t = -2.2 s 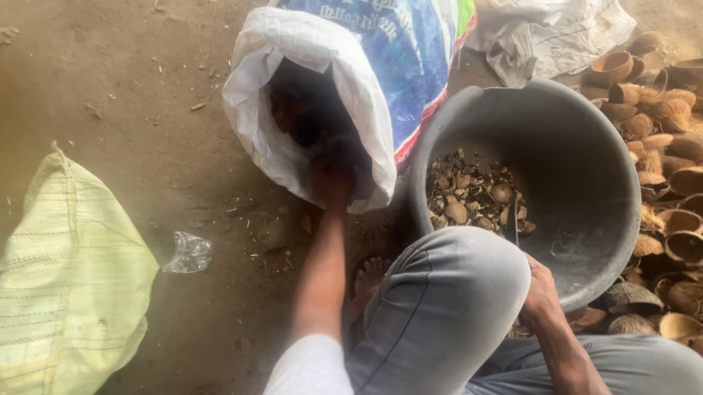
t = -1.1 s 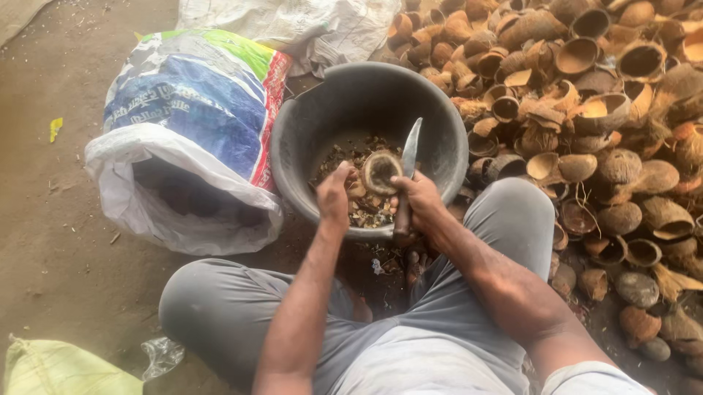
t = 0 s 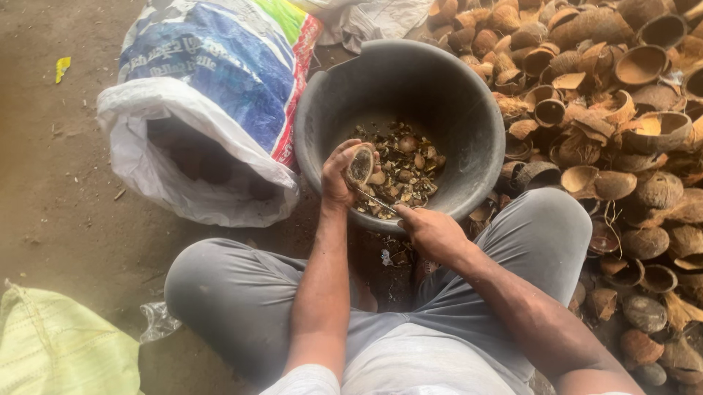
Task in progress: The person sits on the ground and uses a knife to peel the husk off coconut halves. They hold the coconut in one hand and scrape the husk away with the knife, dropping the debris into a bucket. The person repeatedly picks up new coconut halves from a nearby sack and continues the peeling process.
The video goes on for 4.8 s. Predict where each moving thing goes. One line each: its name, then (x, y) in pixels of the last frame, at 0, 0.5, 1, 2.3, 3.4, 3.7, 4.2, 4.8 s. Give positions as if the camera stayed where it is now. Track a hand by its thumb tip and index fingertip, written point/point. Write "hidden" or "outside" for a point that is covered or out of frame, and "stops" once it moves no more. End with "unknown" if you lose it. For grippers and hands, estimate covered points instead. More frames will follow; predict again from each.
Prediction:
knife: (390, 210) (380, 209) (390, 209) (404, 194) (412, 192) (418, 179) (414, 175) (420, 183)
coconut half with pale rim: (359, 165) (361, 164) (365, 165) (365, 166) (112, 286) (168, 335) (154, 340) (125, 357)
left hand: (350, 149)/(360, 139) (359, 148)/(356, 147) (361, 152)/(365, 145) (343, 153)/(370, 140) (71, 297)/(93, 271) (143, 328)/(146, 321) (138, 343)/(137, 338) (218, 170)/(201, 167)
right hand: (402, 222)/(397, 206) (391, 221)/(383, 208) (391, 217)/(386, 200) (413, 206)/(406, 189) (413, 205)/(417, 186) (424, 201)/(430, 183) (420, 196)/(427, 175) (422, 199)/(427, 186)

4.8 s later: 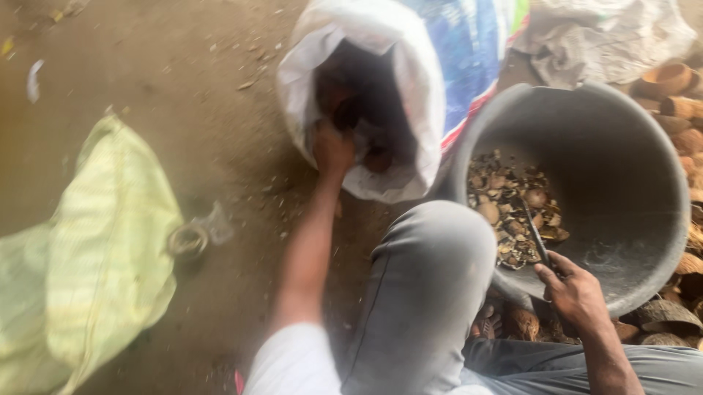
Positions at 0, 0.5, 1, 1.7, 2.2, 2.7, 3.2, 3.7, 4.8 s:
knife: (542, 248) (542, 255) (595, 251) (570, 227) (513, 274) (495, 275) (496, 286) (500, 272) (514, 267)
orange-brown coconut shell half: hidden (363, 117) (594, 261) (513, 233) (493, 212) (483, 203) (483, 206) (489, 204) (485, 216)
left hand: (343, 123)/(328, 111) (369, 139)/(355, 121) (600, 300)/(600, 289) (510, 205)/(521, 206) (494, 187)/(507, 188) (481, 187)/(466, 183) (484, 190)/(466, 185) (488, 189)/(471, 189) (502, 184)/(504, 199)
right hand: (537, 267)/(545, 254) (533, 265)/(538, 256) (618, 247)/(581, 233) (558, 237)/(567, 224) (529, 304)/(525, 270) (493, 285)/(494, 262) (495, 291)/(481, 289) (504, 292)/(502, 267) (526, 290)/(522, 261)

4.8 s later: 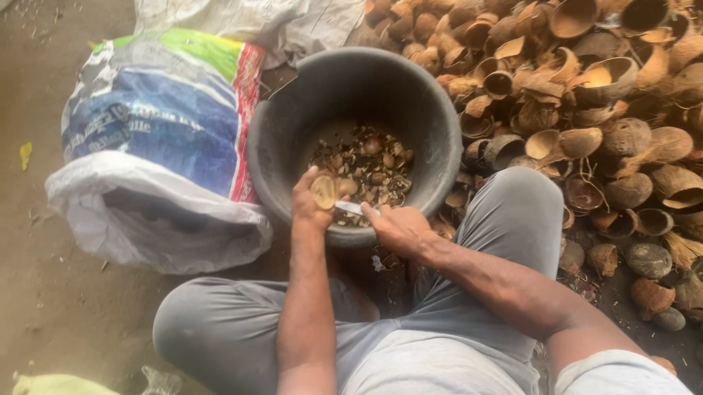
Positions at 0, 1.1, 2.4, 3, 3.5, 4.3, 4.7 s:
knife: (362, 211) (354, 229) (501, 132) (442, 125) (399, 157) (379, 159) (356, 181)
orange-brown coconut shell half: (323, 192) (316, 187) (496, 100) hidden hidden hidden hidden
dried coconut kernel piece: hidden (269, 193) hidden (298, 148) (368, 163) stops
small brown coconut half: hidden hidden hidden hidden hidden (137, 227) (338, 183)
left hand: (308, 165)/(327, 169) (297, 161)/(312, 161) (249, 229)/(246, 236) (285, 152)/(272, 146) (125, 196)/(115, 189) (169, 224)/(152, 216) (331, 206)/(335, 204)
right hand: (382, 219)/(367, 202) (364, 232)/(349, 219) (458, 140)/(465, 130) (427, 126)/(433, 112) (396, 163)/(391, 157) (370, 173)/(374, 172) (361, 176)/(350, 185)

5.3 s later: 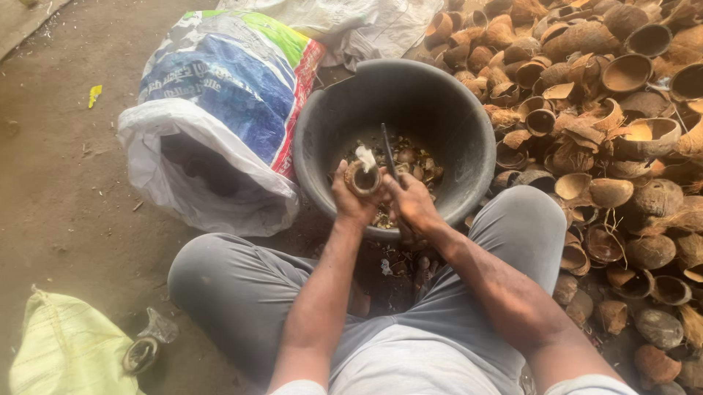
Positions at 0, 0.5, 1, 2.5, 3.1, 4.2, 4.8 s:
knife: (393, 176) (438, 132) (592, 126) (411, 206) (388, 204) (400, 206) (403, 203)
small brown coconut half: (364, 178) (376, 181) (396, 175) (372, 178) (355, 172) (363, 174) (362, 172)
white fibrous tuft: (365, 157) (415, 158) (561, 143) hidden hidden hidden hidden
left hand: (340, 163)/(368, 160) (357, 162)/(369, 165) (377, 155)/(402, 160) (374, 164)/(377, 160) (347, 161)/(352, 163) (358, 160)/(367, 157) (358, 159)/(367, 156)
right hand: (386, 179)/(384, 185) (416, 157)/(425, 142) (564, 140)/(584, 126) (437, 218)/(419, 200) (398, 214)/(391, 201) (427, 217)/(409, 199) (429, 215)/(411, 196)

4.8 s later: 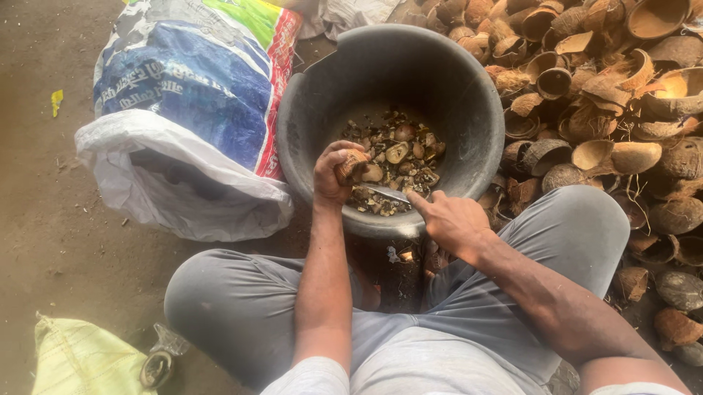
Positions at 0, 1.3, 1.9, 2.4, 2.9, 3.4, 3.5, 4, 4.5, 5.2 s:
knife: (402, 196) (400, 193) (404, 183) (397, 198) (404, 183) (402, 196) (400, 197) (388, 205) (391, 190) (395, 203)
left hand: (345, 151)/(355, 146) (335, 150)/(331, 142) (347, 143)/(358, 148) (337, 149)/(338, 149) (334, 158)/(333, 139) (338, 151)/(341, 145) (346, 151)/(347, 146) (341, 155)/(342, 149) (326, 146)/(331, 139) (333, 150)/(341, 144)
right hand: (432, 209)/(410, 187) (412, 207)/(406, 191) (434, 188)/(414, 176) (410, 208)/(403, 195) (419, 193)/(413, 182) (426, 206)/(411, 188) (425, 207)/(410, 188) (405, 219)/(395, 200) (409, 198)/(400, 188) (411, 214)/(403, 199)

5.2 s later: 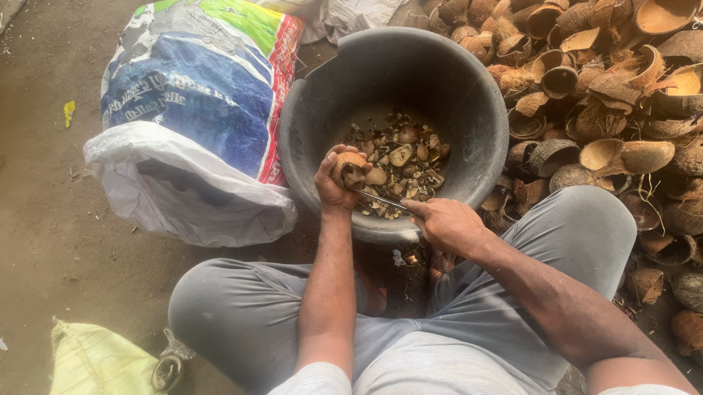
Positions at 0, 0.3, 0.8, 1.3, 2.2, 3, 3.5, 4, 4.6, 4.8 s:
knife: (398, 205) (396, 205) (397, 211) (388, 215) (384, 211) (399, 185) (400, 185) (405, 189) (403, 190) (404, 173)
left hand: (335, 154)/(343, 147) (336, 153)/(347, 148) (342, 155)/(354, 150) (356, 157)/(361, 155) (347, 155)/(349, 154) (332, 150)/(339, 150) (350, 153)/(351, 146) (364, 166)/(372, 164) (353, 152)/(350, 153) (352, 147)/(352, 143)
right hand: (414, 217)/(406, 202) (412, 218)/(405, 203) (408, 227)/(404, 209) (391, 226)/(388, 215) (386, 224)/(386, 210) (412, 199)/(412, 185) (413, 197)/(411, 189) (414, 198)/(410, 192) (421, 190)/(419, 184) (421, 182)/(414, 172)

